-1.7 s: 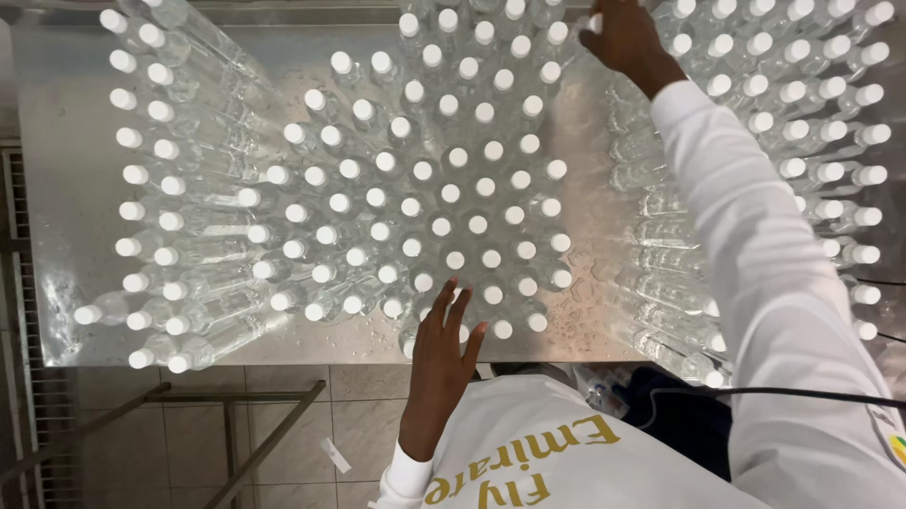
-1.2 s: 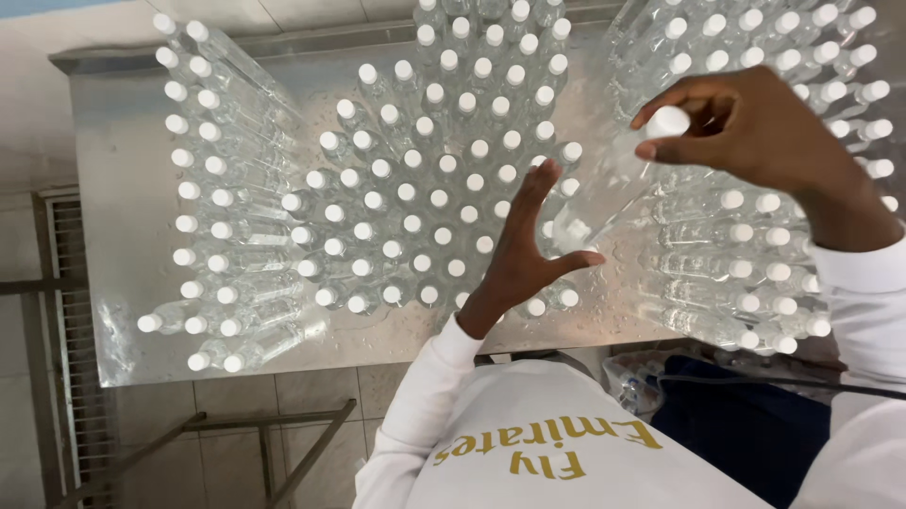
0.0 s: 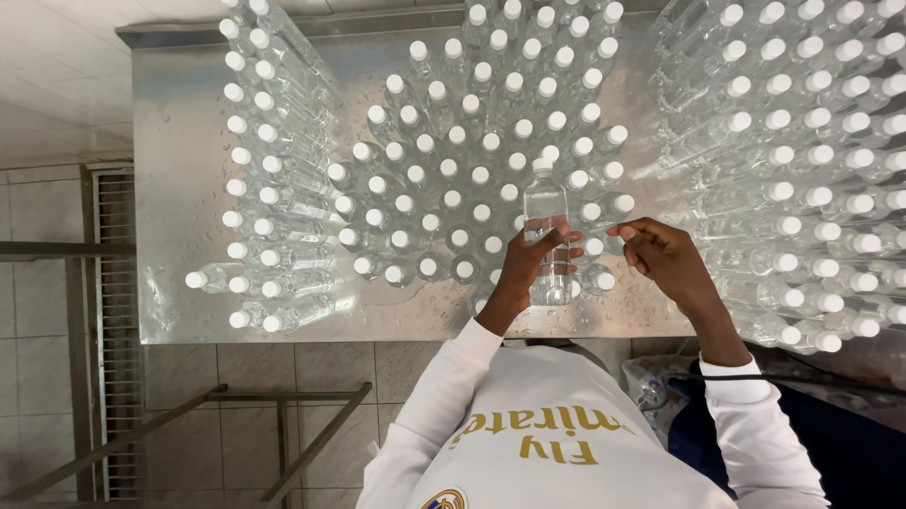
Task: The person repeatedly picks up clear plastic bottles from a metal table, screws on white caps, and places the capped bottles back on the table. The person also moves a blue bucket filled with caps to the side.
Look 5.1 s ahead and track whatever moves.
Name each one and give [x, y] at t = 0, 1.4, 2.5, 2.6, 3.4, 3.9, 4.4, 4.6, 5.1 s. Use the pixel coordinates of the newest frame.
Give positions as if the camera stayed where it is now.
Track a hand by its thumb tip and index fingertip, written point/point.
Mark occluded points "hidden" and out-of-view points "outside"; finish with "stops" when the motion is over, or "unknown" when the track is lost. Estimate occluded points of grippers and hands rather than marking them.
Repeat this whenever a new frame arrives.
clear bottle with white cap: [546, 238] [536, 252] [575, 345] [575, 329] [725, 211] [696, 171] hidden hidden hidden
clear bottle with white cap: hidden hidden [606, 211] [606, 211] [606, 211] [606, 211] [609, 210] [612, 208] [659, 232]
left hand: [564, 227]/[558, 222] [553, 251]/[558, 243] [555, 370]/[577, 367] [581, 350]/[589, 348] [689, 274]/[712, 178] [547, 284]/[516, 242] [559, 293]/[541, 252] [568, 299]/[558, 255] [643, 288]/[624, 176]
right hand: [629, 231]/[612, 232] [638, 244]/[624, 204] [641, 369]/[671, 351] [662, 315]/[679, 335] [768, 202]/[773, 184] [716, 158]/[745, 155] [608, 207]/[617, 196] [619, 211]/[621, 194] [684, 244]/[677, 209]

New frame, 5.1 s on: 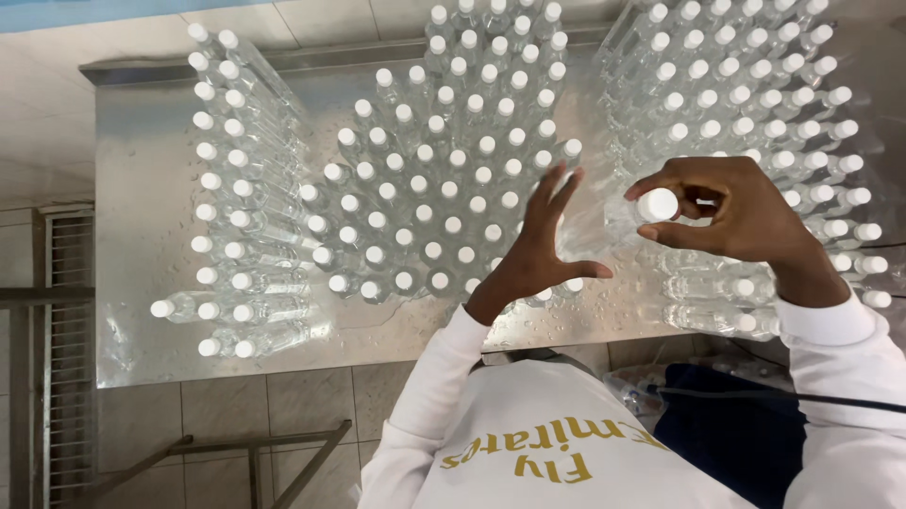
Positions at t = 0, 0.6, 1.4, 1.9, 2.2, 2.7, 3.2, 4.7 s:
clear bottle with white cap: [617, 223] [506, 237] [524, 238] [537, 255] [531, 304] [546, 314] [591, 297] hidden
left hand: [609, 277]/[581, 174] [519, 224]/[528, 226] [538, 276]/[532, 249] [529, 298]/[514, 250] [513, 347]/[518, 303] [542, 341]/[544, 330] [580, 311]/[577, 272] [517, 289]/[508, 263]
right hand: [640, 231]/[630, 200] [593, 194]/[576, 192] [564, 186]/[553, 166] [570, 217]/[612, 250] [585, 307]/[583, 272] [607, 326]/[612, 292] [623, 265]/[651, 293] [547, 79]/[559, 69]

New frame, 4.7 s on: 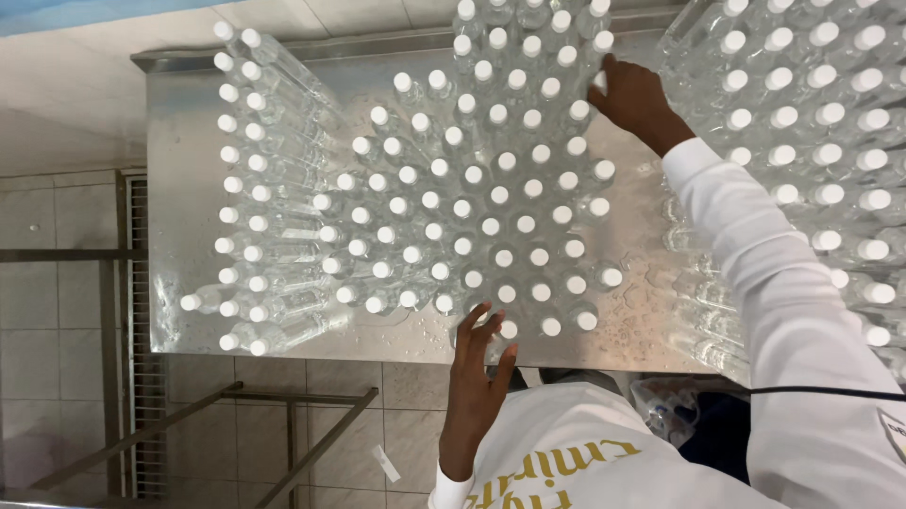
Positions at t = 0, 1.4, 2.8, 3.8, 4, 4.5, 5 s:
clear bottle with white cap: [586, 107] [519, 305] [535, 408] [710, 331] [692, 289] hidden hidden
left hand: [511, 346]/[506, 315] [534, 307]/[537, 298] [504, 446]/[551, 421] [672, 376]/[702, 296] [640, 341]/[638, 270] [565, 333]/[556, 288] [557, 345]/[543, 301]
right hand: [590, 88]/[606, 75] [599, 277]/[589, 278] [602, 442]/[620, 394] [756, 332]/[743, 320] [709, 299]/[723, 283] [662, 188]/[676, 178] [614, 72]/[631, 53]

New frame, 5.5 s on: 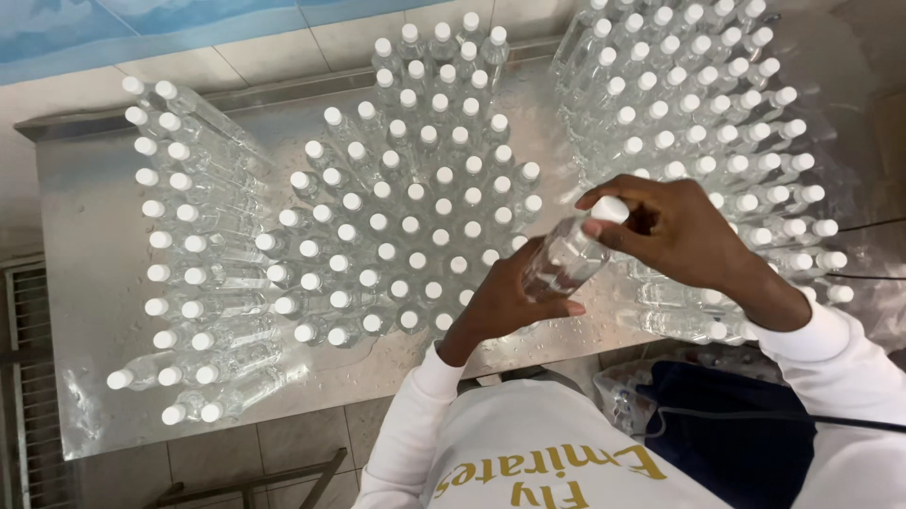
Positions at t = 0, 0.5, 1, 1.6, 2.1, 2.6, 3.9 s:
clear bottle with white cap: [566, 257] [509, 349] [527, 417] [597, 372] [629, 280] hidden hidden
clear bottle with white cap: hidden [546, 267] [546, 267] [546, 267] [546, 267] [546, 267] [484, 308]
left hand: [583, 311]/[570, 246] [501, 395]/[508, 338] [498, 437]/[541, 428] [595, 358]/[617, 343] [582, 342]/[585, 297] [545, 346]/[549, 317] [500, 324]/[496, 308]
right hand: [586, 228]/[579, 211] [566, 315]/[583, 348] [594, 460]/[615, 423] [656, 375]/[664, 393] [636, 282]/[653, 274] [570, 273]/[577, 256] [507, 259]/[493, 242]

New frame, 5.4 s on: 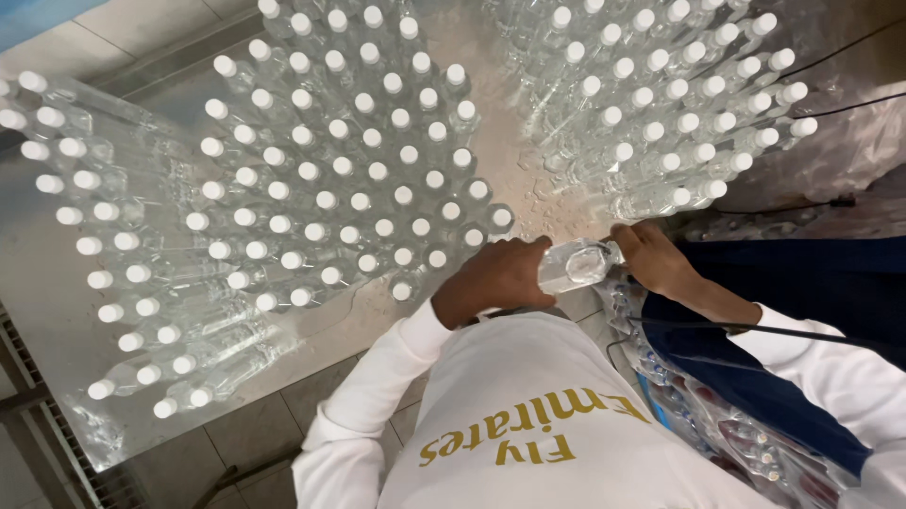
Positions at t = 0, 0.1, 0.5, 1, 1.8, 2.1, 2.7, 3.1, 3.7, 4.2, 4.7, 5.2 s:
clear bottle with white cap: [566, 267] [573, 272] [613, 256] [600, 200] hidden hidden hidden hidden hidden hidden hidden hidden
clear bottle with white cap: [497, 221] [497, 221] [497, 221] [497, 221] [497, 221] [498, 226] [461, 227] [412, 229] [434, 251] [453, 273] [498, 281] [553, 241]
left hand: [553, 307]/[550, 268] [561, 293]/[565, 262] [624, 241]/[642, 237] [582, 246]/[565, 198] [465, 279]/[458, 249] [448, 289]/[444, 255] [476, 245]/[474, 208] [418, 219]/[424, 215] [452, 274]/[464, 231] [462, 296]/[480, 267] [479, 307]/[506, 309] [559, 226]/[569, 203]
right hand: [610, 240]/[628, 255] [616, 263]/[642, 279] [651, 260]/[678, 291] [613, 206]/[622, 191] [553, 202]/[567, 183] [499, 232]/[507, 214] [499, 157]/[479, 139] [473, 161]/[467, 163] [448, 183]/[446, 174] [504, 244]/[505, 208] [559, 283]/[572, 234] [602, 230]/[615, 234]

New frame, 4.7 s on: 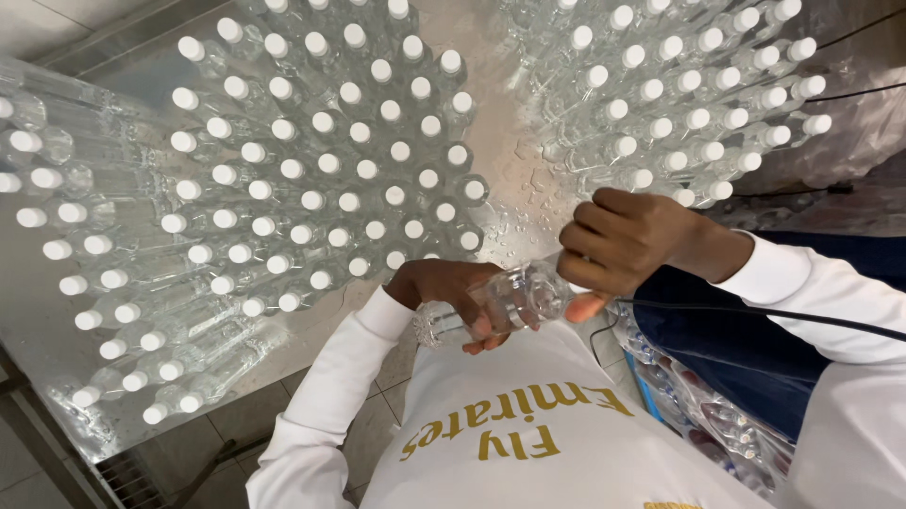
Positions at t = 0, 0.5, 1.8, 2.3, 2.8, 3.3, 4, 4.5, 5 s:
clear bottle with white cap: [503, 304] [556, 247] hidden hidden hidden hidden hidden hidden hidden
clear bottle with white cap: [470, 194] [470, 194] [473, 194] [494, 237] [386, 241] [386, 279] [440, 283] [453, 290] [465, 167]
left hand: [482, 329]/[509, 328] [563, 234]/[575, 211] [487, 287]/[484, 254] [509, 283]/[460, 189] [401, 238]/[408, 232] [414, 297]/[410, 261] [439, 331]/[438, 267] [440, 335]/[463, 308] [441, 179]/[447, 134]
right hand: [568, 311]/[581, 256] [606, 235]/[619, 238] [470, 199]/[478, 179] [512, 221]/[507, 196] [440, 166]/[438, 155] [385, 219]/[382, 189] [490, 245]/[500, 236] [507, 285]/[510, 227] [512, 119]/[556, 132]

